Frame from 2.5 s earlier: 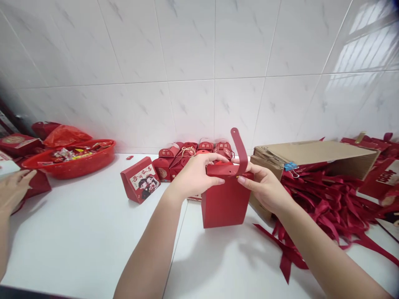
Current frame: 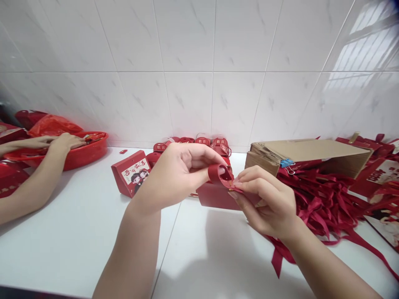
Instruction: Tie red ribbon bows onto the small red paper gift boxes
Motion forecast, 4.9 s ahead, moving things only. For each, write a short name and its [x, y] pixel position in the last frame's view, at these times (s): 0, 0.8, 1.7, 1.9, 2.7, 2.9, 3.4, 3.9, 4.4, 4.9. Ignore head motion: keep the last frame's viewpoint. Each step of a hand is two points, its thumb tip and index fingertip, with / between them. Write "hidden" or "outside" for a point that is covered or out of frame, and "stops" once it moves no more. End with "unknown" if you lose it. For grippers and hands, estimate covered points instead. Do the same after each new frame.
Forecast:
plain red paper gift box: [223, 191] [227, 193] [232, 190] [236, 189] [244, 187] [243, 191] [245, 189] [246, 191] [244, 192] [243, 194]
red ribbon strap with flower and gold stud: [220, 174] [223, 177] [235, 182] [229, 191] [226, 190] [225, 190] [225, 191] [227, 187] [226, 184] [230, 175]
left hand: [218, 171]/[229, 168] [214, 175]/[237, 173] [230, 174]/[244, 177] [223, 186]/[249, 176] [232, 183]/[235, 180] [224, 182]/[232, 183] [229, 182]/[230, 186] [231, 179]/[225, 183] [230, 176]/[231, 177] [230, 178]/[249, 166]
right hand: [238, 193]/[237, 197] [239, 191]/[238, 197] [244, 188]/[240, 196] [246, 186]/[245, 192] [247, 186]/[243, 177] [246, 188]/[241, 179] [245, 186]/[241, 175] [248, 181]/[244, 174] [244, 180]/[244, 174] [243, 183]/[244, 178]

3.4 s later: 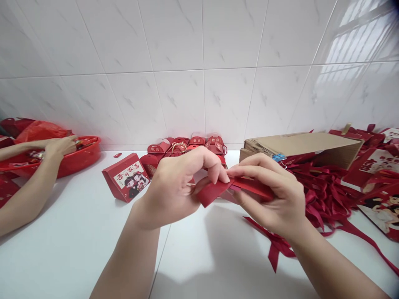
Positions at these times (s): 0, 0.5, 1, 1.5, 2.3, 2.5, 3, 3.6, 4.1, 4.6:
plain red paper gift box: [233, 189] [233, 191] [232, 191] [231, 194] [235, 189] [232, 198] [229, 202] [230, 213] [225, 217] [223, 215]
red ribbon strap with flower and gold stud: [213, 192] [215, 188] [214, 185] [218, 175] [223, 165] [227, 157] [227, 153] [222, 159] [223, 160] [227, 160]
left hand: [217, 183]/[216, 187] [220, 179]/[211, 184] [218, 176]/[217, 178] [218, 179]/[235, 165] [217, 168]/[231, 157] [230, 165]/[225, 142] [229, 157]/[224, 151] [226, 160]/[223, 158] [224, 159]/[226, 157] [227, 159]/[229, 156]
right hand: [234, 185]/[228, 175] [237, 180]/[230, 174] [234, 179]/[231, 173] [232, 182]/[232, 178] [238, 174]/[238, 168] [235, 172]/[240, 157] [235, 173]/[239, 168] [227, 177]/[234, 177] [224, 178]/[230, 179] [223, 181]/[232, 180]

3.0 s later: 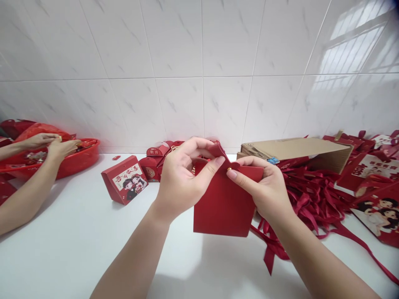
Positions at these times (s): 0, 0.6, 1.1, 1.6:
plain red paper gift box: [224, 202] [225, 213] [220, 217] [218, 214]
right hand: [230, 175]/[234, 170] [223, 178]/[229, 179] [220, 180]/[226, 180] [219, 182]/[228, 182]

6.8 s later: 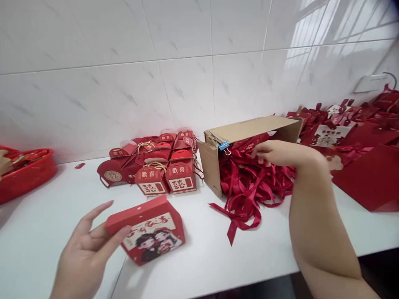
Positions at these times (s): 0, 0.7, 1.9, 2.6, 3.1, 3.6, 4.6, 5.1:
red gift box with cartoon couple: [148, 231] [177, 211] [177, 210] [178, 209] [181, 215] stops
red ribbon strap with flower and gold stud: hidden hidden hidden [258, 161] [193, 162] [180, 163] [182, 191] [182, 200]
left hand: [138, 226]/[119, 202] [167, 203]/[153, 185] [167, 205]/[153, 185] [167, 200]/[163, 174] [200, 178]/[200, 151] [171, 157]/[175, 157] [168, 191]/[173, 200] [174, 195]/[181, 197]
right hand: [266, 158]/[256, 161] [249, 155]/[257, 150] unknown

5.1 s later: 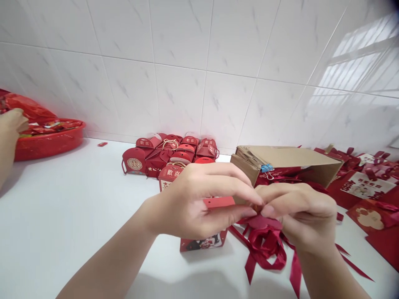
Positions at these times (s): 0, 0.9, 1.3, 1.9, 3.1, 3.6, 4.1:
red gift box with cartoon couple: [204, 226] [204, 226] [206, 221] [206, 223] [205, 226] [211, 224] [214, 223]
red ribbon strap with flower and gold stud: [261, 218] [246, 213] [226, 215] [216, 212] [208, 206] [215, 202] [218, 202]
left hand: [252, 210]/[269, 216] [220, 193]/[227, 181] [190, 205]/[202, 194] [189, 206]/[192, 206] [186, 210]/[187, 208] [212, 206]/[206, 206] [212, 198]/[211, 205]
right hand: [264, 215]/[263, 220] [255, 209]/[250, 214] [231, 215]/[229, 222] [222, 215]/[221, 220] [218, 207]/[214, 212] [218, 205]/[222, 202] [217, 205]/[224, 194]

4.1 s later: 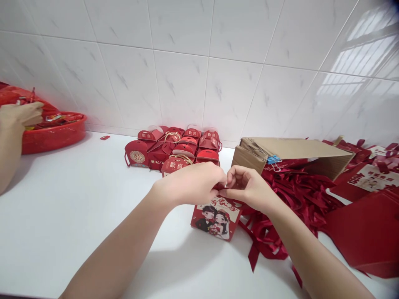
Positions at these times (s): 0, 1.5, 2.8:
red gift box with cartoon couple: [217, 214] [224, 219] [223, 192]
red ribbon strap with flower and gold stud: [221, 194] [225, 192] [232, 183]
left hand: [216, 190]/[215, 196] [225, 198]/[222, 202] [214, 172]/[210, 176]
right hand: [220, 196]/[228, 185] [226, 197]/[225, 186] [263, 188]/[257, 186]

